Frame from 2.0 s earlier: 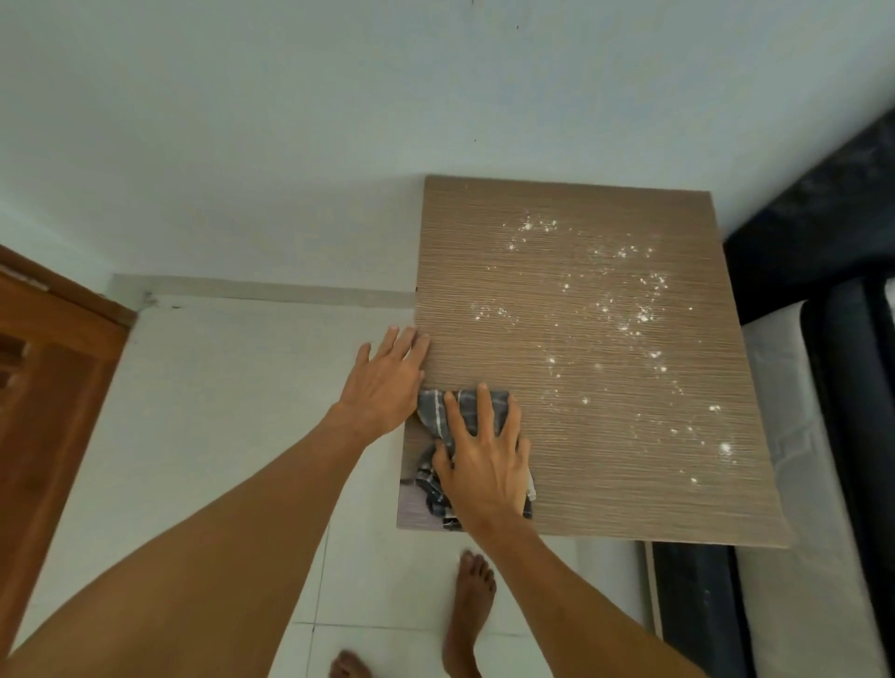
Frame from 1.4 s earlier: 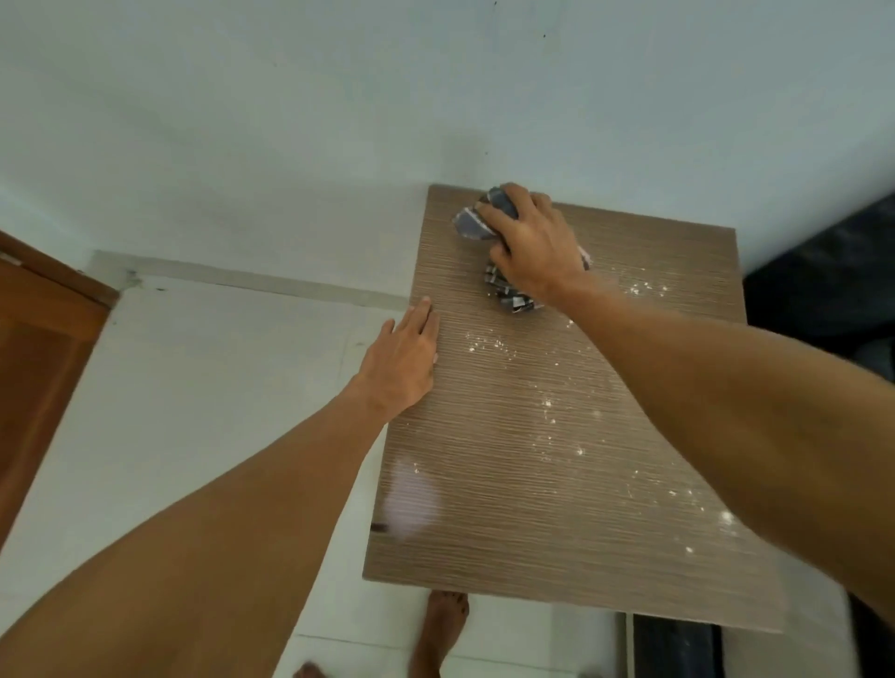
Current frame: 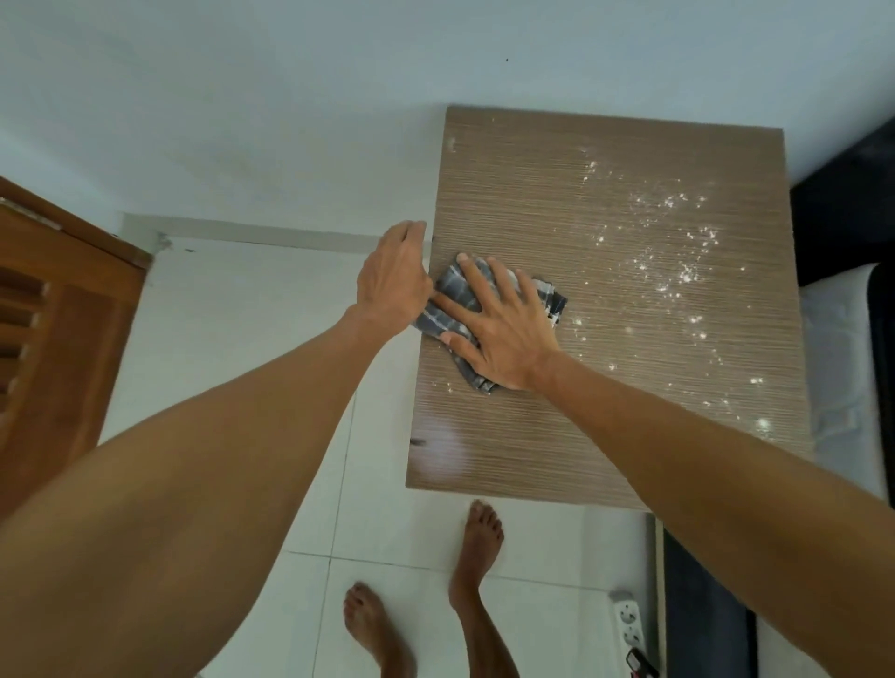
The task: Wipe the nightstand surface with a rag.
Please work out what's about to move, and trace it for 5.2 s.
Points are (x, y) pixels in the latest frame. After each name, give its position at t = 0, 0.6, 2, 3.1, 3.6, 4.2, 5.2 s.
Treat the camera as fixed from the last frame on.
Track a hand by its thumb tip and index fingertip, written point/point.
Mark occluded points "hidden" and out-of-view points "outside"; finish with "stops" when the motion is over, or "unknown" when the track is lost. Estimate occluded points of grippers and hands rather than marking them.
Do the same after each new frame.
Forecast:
gray plaid rag: (482, 316) (472, 484) (523, 183) (598, 157) (528, 186) (494, 338) (615, 294)
left hand: (411, 265)/(418, 222) (460, 294)/(462, 262) (498, 267)/(481, 211) (500, 263)/(491, 200) (499, 261)/(473, 201) (449, 293)/(454, 261) (532, 343)/(528, 281)
right hand: (447, 333)/(440, 294) (455, 521)/(424, 505) (492, 192)/(472, 166) (579, 154)/(578, 103) (510, 174)/(513, 132) (453, 362)/(449, 309) (615, 325)/(591, 279)

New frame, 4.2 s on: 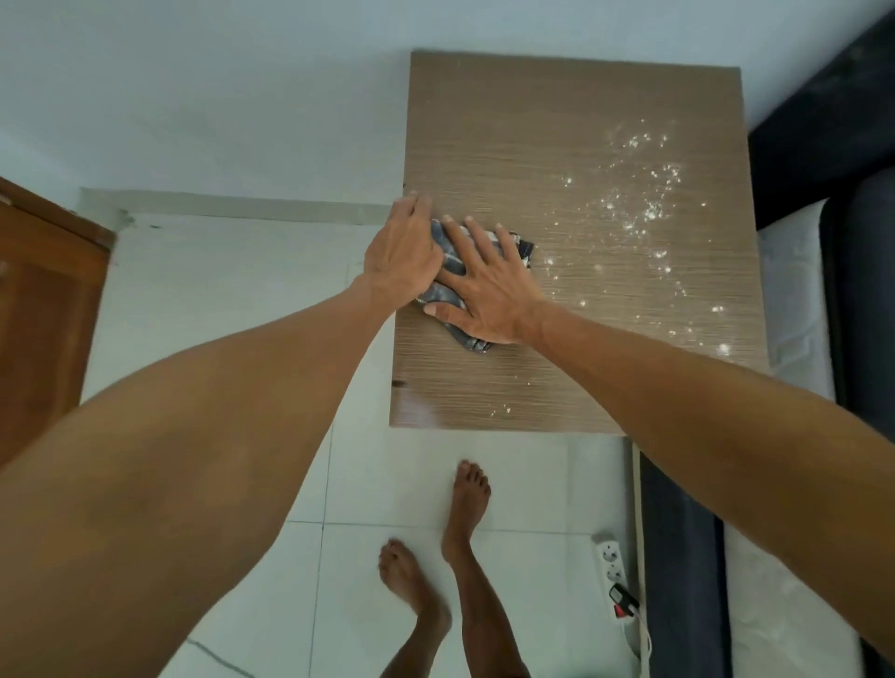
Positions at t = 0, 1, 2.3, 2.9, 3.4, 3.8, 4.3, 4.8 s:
gray plaid rag: (468, 280) (583, 229) (545, 302) (547, 431) (656, 103) (643, 121) (609, 283) (565, 424)
left hand: (422, 236)/(426, 205) (506, 284)/(500, 223) (482, 287)/(480, 229) (494, 313)/(494, 255) (556, 248)/(557, 194) (556, 248)/(555, 193) (537, 257)/(538, 199) (535, 326)/(538, 270)
right hand: (430, 304)/(423, 255) (585, 261)/(560, 216) (506, 315)/(500, 262) (559, 466)/(508, 443) (656, 134)/(638, 86) (610, 132)/(612, 92) (580, 301)/(568, 256) (568, 465)/(525, 421)

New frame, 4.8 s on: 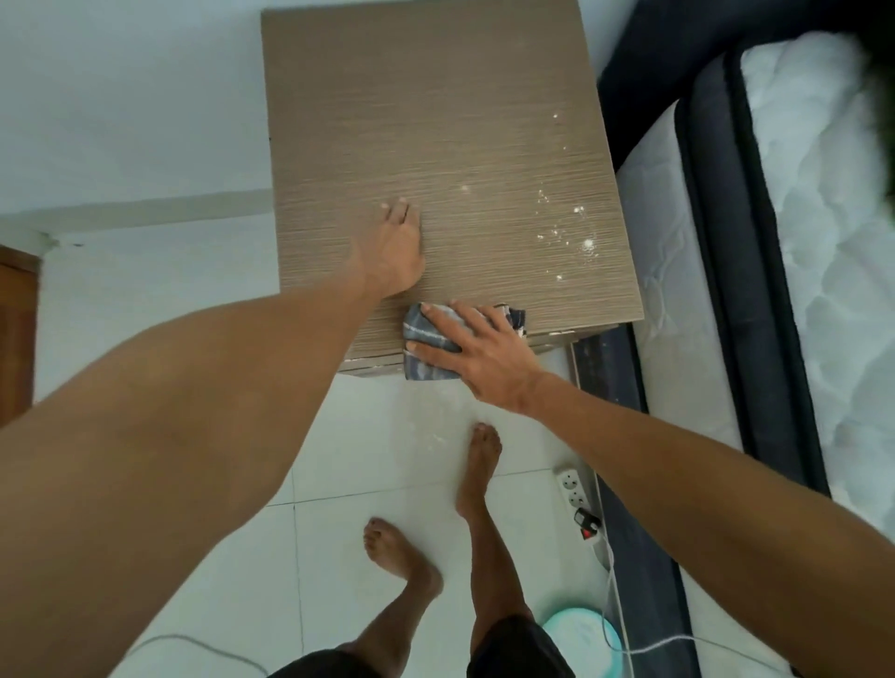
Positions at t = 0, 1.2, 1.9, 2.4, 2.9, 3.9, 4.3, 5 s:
gray plaid rag: (456, 338) (534, 42) (547, 207) (534, 317) (597, 294) (516, 28) (592, 94) (579, 149)
left hand: (411, 252)/(407, 200) (504, 166)/(483, 105) (481, 202)/(472, 151) (487, 270)/(478, 215) (521, 252)/(508, 200) (549, 195)/(533, 129) (552, 188)/(534, 119) (539, 192)/(524, 143)
right hand: (468, 378)/(415, 340) (504, 34)/(507, 4) (512, 204)/(512, 165) (506, 343)/(502, 293) (588, 322)/(560, 286) (479, 46)/(477, 22) (572, 110)/(569, 90) (557, 166)/(553, 141)

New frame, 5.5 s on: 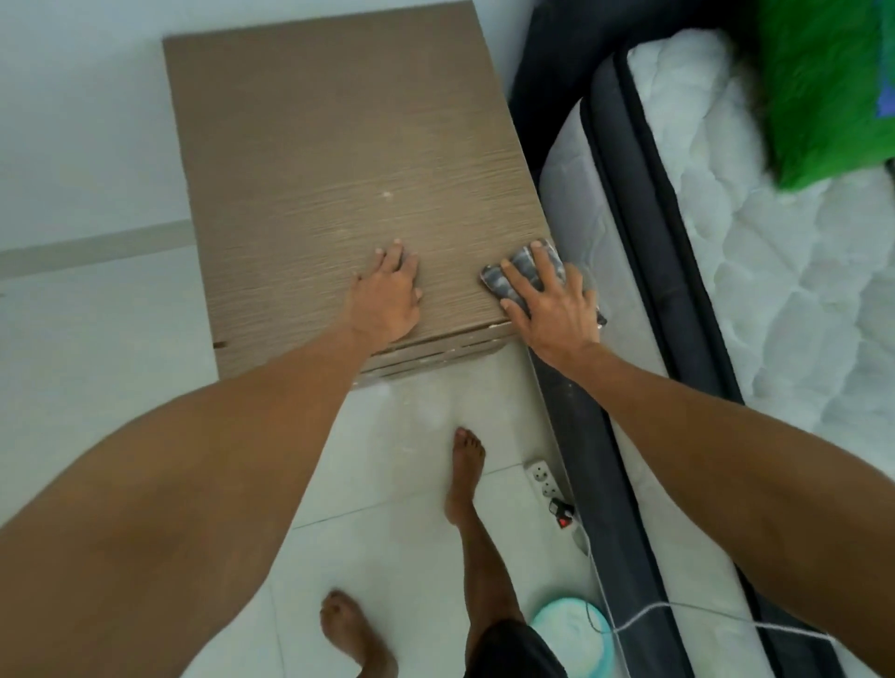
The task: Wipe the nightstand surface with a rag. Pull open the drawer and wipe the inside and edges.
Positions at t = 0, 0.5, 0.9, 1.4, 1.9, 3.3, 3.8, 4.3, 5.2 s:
gray plaid rag: (534, 284) (402, 414) (306, 394) (287, 392) (414, 361) (461, 352) (289, 443) (420, 445) (465, 349)
wood-grain drawer: (413, 352) (413, 352) (407, 352) (410, 367) (413, 367) (407, 376) (403, 376) (400, 365) (394, 370)
left hand: (414, 287)/(410, 250) (222, 427)/(231, 406) (251, 414)/(254, 379) (251, 427)/(257, 395) (322, 422)/(320, 378) (247, 417)/(257, 387) (244, 409)/(260, 383) (261, 397)/(252, 385) (258, 393)/(247, 378)
right hand: (508, 302)/(512, 267) (407, 442)/(391, 397) (323, 425)/(297, 384) (312, 426)/(272, 380) (439, 391)/(414, 346) (487, 350)/(466, 346) (282, 429)/(267, 433) (433, 422)/(410, 420) (448, 351)/(493, 340)

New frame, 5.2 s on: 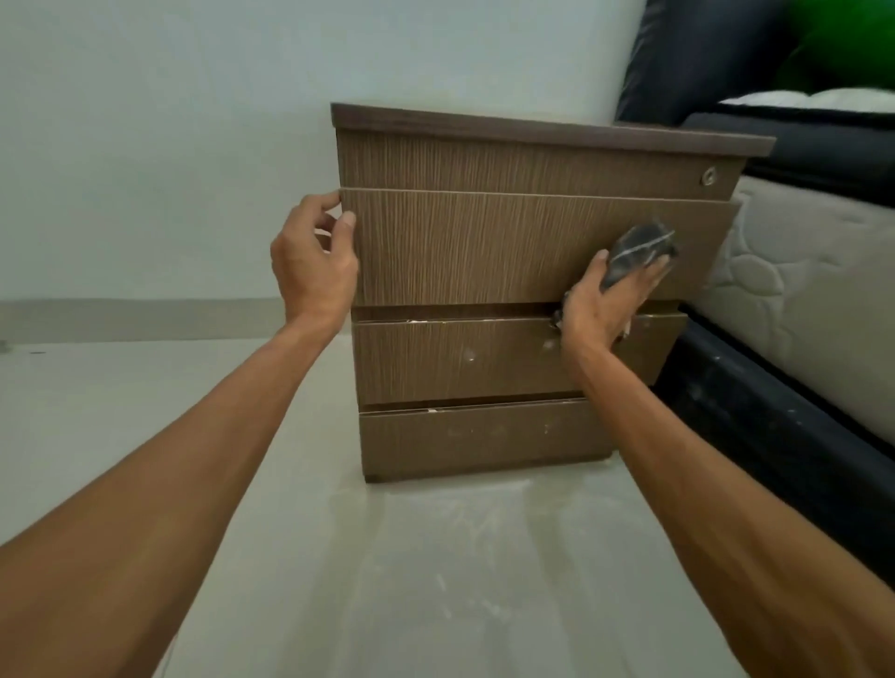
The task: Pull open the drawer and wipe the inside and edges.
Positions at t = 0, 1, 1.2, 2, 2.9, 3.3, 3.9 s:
gray plaid rag: (622, 270) (478, 388) (535, 396) (439, 338) (683, 331) (690, 416) (571, 357)
wood-grain drawer: (515, 358) (527, 358) (527, 358) (532, 365) (521, 366) (534, 357) (528, 364)
left hand: (346, 210)/(339, 194) (357, 334)/(362, 317) (358, 335)/(362, 318) (344, 339)/(357, 329) (464, 344)/(465, 325) (468, 338)/(469, 316) (398, 328)/(420, 316)
right hand: (601, 256)/(661, 255) (529, 339)/(490, 352) (608, 346)/(527, 347) (377, 339)/(388, 327) (661, 363)/(662, 312) (712, 392)/(706, 398) (554, 339)/(586, 334)

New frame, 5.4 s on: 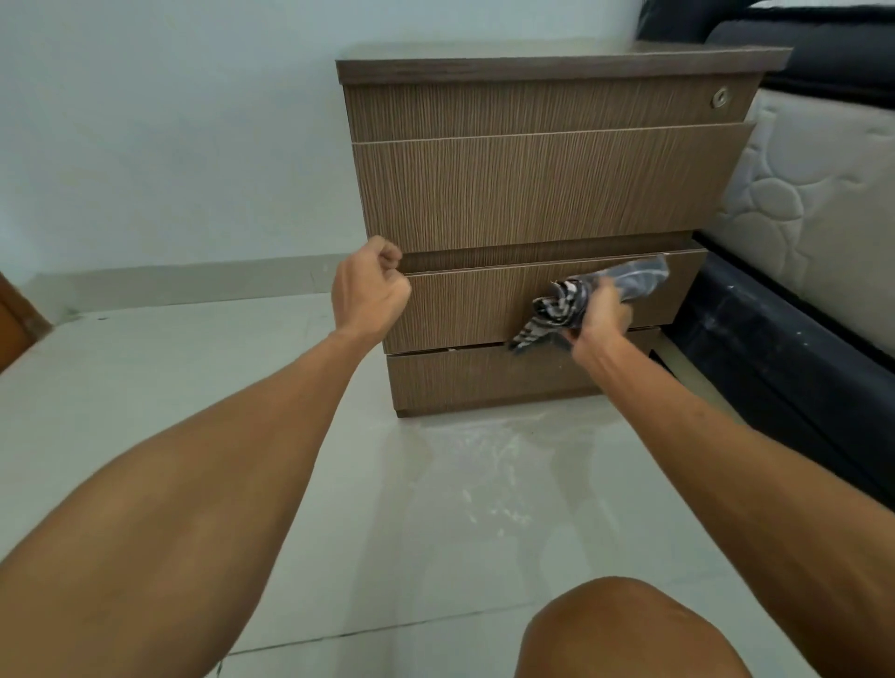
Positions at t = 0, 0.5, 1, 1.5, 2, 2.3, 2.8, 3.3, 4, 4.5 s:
gray plaid rag: (580, 299) (480, 287) (481, 334) (505, 360) (490, 361) (448, 338) (479, 362) (597, 353) (630, 368) (494, 399)
left hand: (383, 278)/(400, 258) (387, 296)/(371, 285) (387, 298)/(370, 295) (375, 330)/(374, 329) (384, 370)/(390, 351) (382, 375)/(389, 366) (393, 371)/(393, 366) (443, 371)/(446, 363) (406, 363)/(407, 368) (404, 358)/(407, 359)
right hand: (591, 281)/(586, 294) (508, 243)/(480, 258) (516, 301)/(476, 297) (516, 329)/(502, 333) (491, 340)/(493, 332) (443, 344)/(455, 318) (479, 378)/(491, 354) (600, 369)/(615, 338) (668, 342)/(638, 350) (512, 372)/(505, 380)

